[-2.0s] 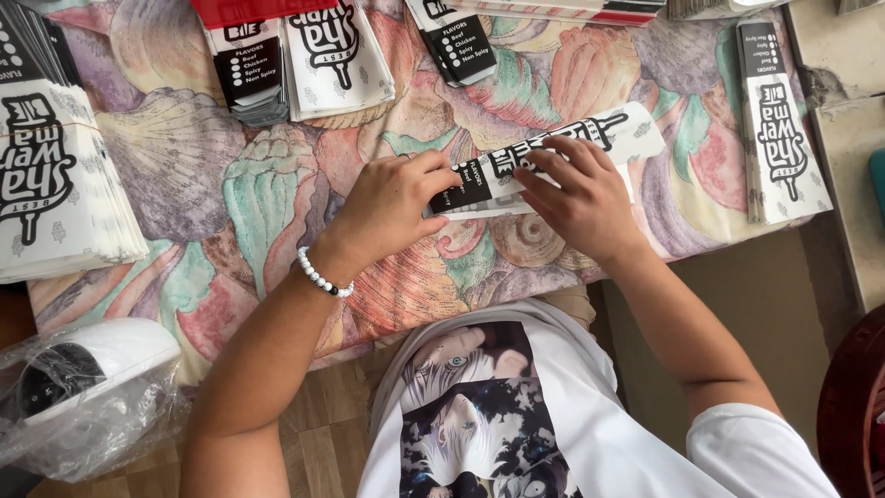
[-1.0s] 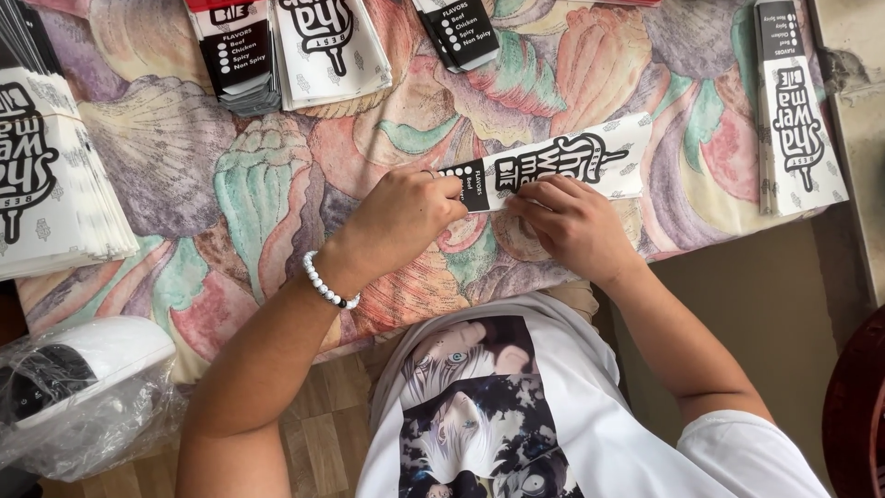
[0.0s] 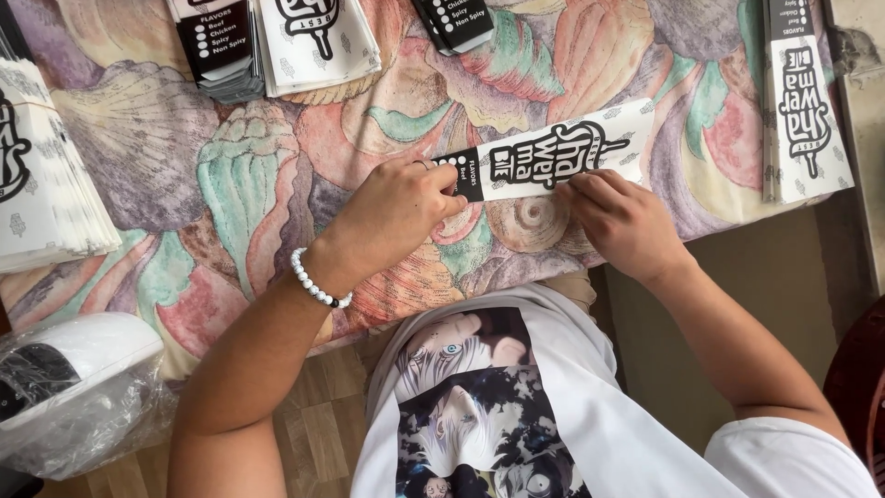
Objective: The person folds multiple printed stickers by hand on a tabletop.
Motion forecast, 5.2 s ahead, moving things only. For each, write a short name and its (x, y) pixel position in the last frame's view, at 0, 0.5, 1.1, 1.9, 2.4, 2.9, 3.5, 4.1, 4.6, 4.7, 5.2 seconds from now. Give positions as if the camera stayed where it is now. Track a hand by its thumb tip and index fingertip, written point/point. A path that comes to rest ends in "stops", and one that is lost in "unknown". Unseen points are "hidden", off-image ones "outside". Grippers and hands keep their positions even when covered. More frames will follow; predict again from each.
left hand: (444, 202)/(453, 215) (458, 199)/(468, 205) (440, 195)/(465, 193) (431, 200)/(460, 204) (435, 204)/(467, 204) (445, 205)/(470, 199) (447, 208)/(471, 198) (455, 204)/(470, 198) (446, 198)/(459, 194) stops
right hand: (567, 200)/(562, 195) (537, 204)/(532, 197) (558, 196)/(555, 192) (582, 194)/(575, 189) (586, 198)/(579, 190) (559, 186)/(551, 181) (534, 149)/(524, 141) (553, 205)/(536, 197) (575, 192)/(567, 182) (574, 195)/(563, 184) (615, 216)/(588, 191)

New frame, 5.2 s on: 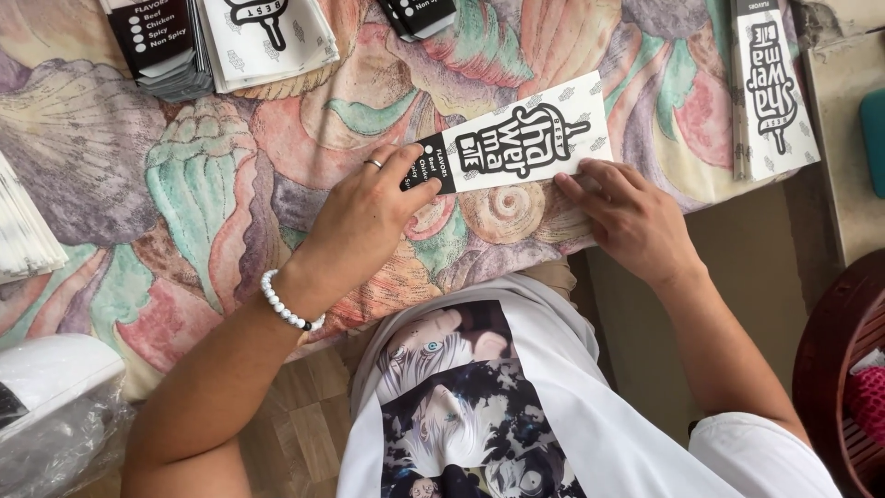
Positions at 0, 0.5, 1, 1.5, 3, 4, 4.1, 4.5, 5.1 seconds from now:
folded black-and-white shawarma wrapper: (505, 142) (503, 144) (502, 142) (504, 138) (547, 141) (533, 211) (537, 221) (762, 81) (771, 75)
left hand: (405, 198)/(433, 192) (404, 199)/(424, 186) (406, 204)/(419, 185) (399, 197)/(419, 201) (476, 141)/(475, 141) (435, 213)/(427, 210) (428, 217)/(389, 234) outside outside
right hand: (591, 204)/(562, 180) (585, 197)/(559, 171) (475, 148)/(449, 137) (532, 174)/(525, 161) (509, 138)/(518, 120) (521, 196)/(546, 192) (538, 200)/(558, 198) (809, 47)/(814, 75) outside

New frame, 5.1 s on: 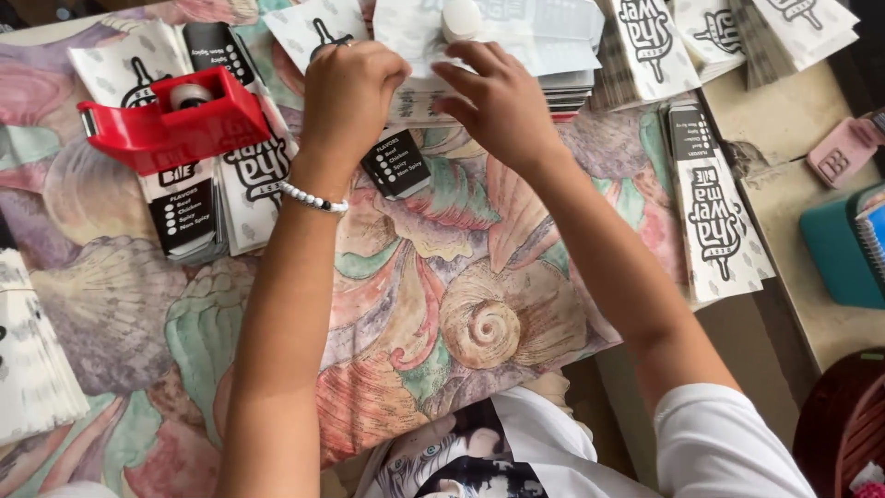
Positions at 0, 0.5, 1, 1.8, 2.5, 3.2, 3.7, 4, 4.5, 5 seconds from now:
unfolded translucent printed wrapper sheets: (498, 35) (490, 38) (491, 42) (495, 44) (498, 46) (485, 53) (485, 49) (485, 46) (485, 41) (483, 210)
small white bottle: (462, 18) (462, 18) (462, 18) hidden hidden (459, 29) outside outside (488, 20) (454, 38)
left hand: (408, 73)/(412, 76) (416, 95)/(401, 65) (405, 74)/(411, 40) (413, 76)/(401, 49) (397, 51)/(397, 27) (371, 67)/(379, 1) unknown
right hand: (437, 99)/(440, 73) (443, 58)/(452, 56) (424, 83)/(420, 69) (437, 66)/(440, 74) (432, 74)/(434, 72) (455, 43)/(467, 51) outside (445, 47)/(462, 21) (590, 81)/(551, 47) (552, 161)/(535, 127)

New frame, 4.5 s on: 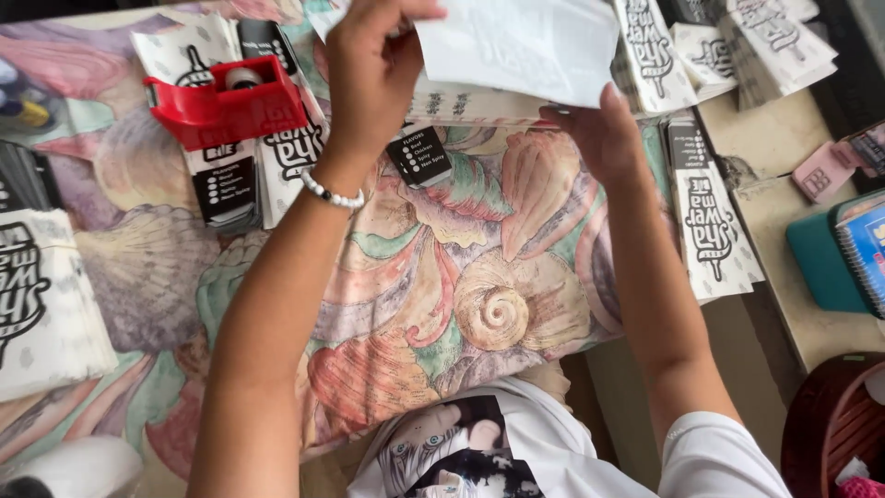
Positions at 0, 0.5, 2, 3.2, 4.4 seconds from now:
unfolded translucent printed wrapper sheets: (514, 50) (504, 199) (483, 251) (474, 302) (487, 307)
small white bottle: (518, 33) (486, 48) (486, 48) hidden hidden
left hand: (414, 29)/(439, 16) (439, 204)/(447, 203) (367, 210)/(364, 194) (420, 267)/(415, 237) (405, 234)/(399, 243)
right hand: (605, 89)/(569, 61) (566, 163)/(551, 133) (546, 255)/(560, 240) (541, 277)/(554, 271) (559, 291)/(572, 291)

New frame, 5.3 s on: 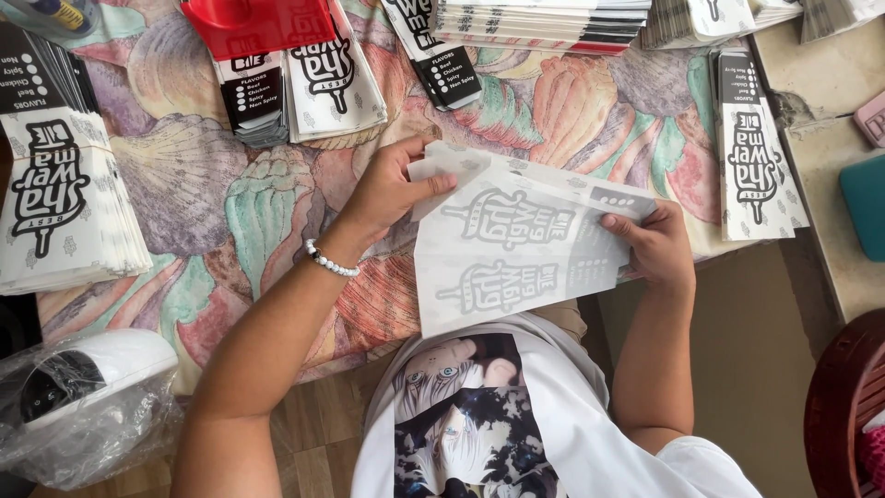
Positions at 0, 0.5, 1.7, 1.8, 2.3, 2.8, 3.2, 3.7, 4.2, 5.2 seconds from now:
unfolded translucent printed wrapper sheets: (520, 238) (526, 224) (522, 211) (522, 212) (528, 218) (530, 222) (530, 220) (530, 219) (532, 216) (536, 215)
left hand: (459, 183)/(451, 154) (442, 147)/(442, 148) (448, 159)/(434, 112) (448, 159)/(436, 114) (455, 171)/(447, 137) (450, 154)/(445, 145) (439, 143)/(441, 150) (431, 144)/(435, 150) (428, 138)/(443, 150) (420, 134)/(433, 135)
right hand: (598, 220)/(609, 221) (600, 211)/(619, 212) (620, 194)/(617, 207) (622, 195)/(619, 207) (628, 192)/(628, 206) (626, 192)/(626, 210) (631, 190)/(631, 208) (636, 190)/(635, 206) (642, 190)/(639, 205) (644, 188)/(643, 202)

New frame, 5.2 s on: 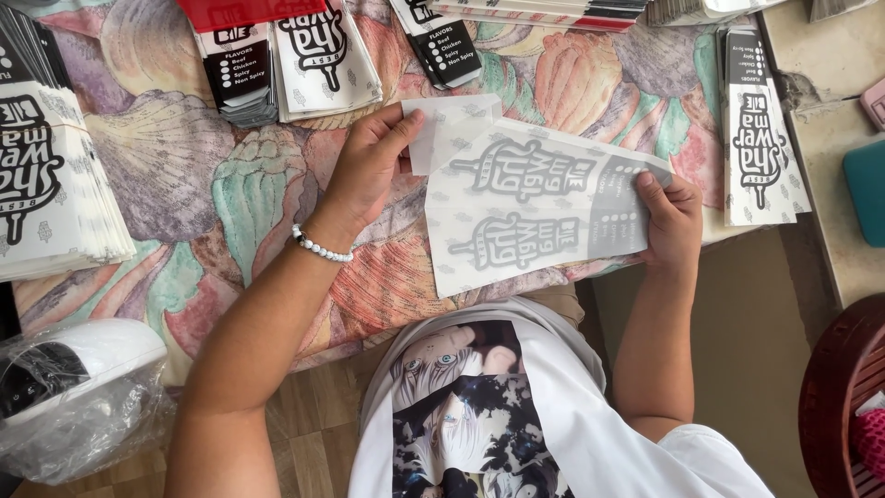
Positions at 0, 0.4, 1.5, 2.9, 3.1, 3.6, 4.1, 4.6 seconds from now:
unfolded translucent printed wrapper sheets: (536, 202) (536, 201) (523, 209) (520, 199) (531, 200) (526, 194) (521, 209) (520, 211)
left hand: (417, 117)/(430, 118) (432, 132)/(429, 128) (472, 152)/(462, 129) (449, 136)/(443, 134) (437, 138)/(441, 136) (410, 114)/(417, 122) (426, 119)/(430, 135) (498, 204)/(511, 189)
right hand: (645, 175)/(644, 189) (644, 174)/(642, 189) (630, 176)/(633, 197) (625, 169)/(621, 179) (638, 171)/(634, 184) (634, 170)/(628, 181) (626, 176)/(622, 185) (620, 176)/(619, 185)

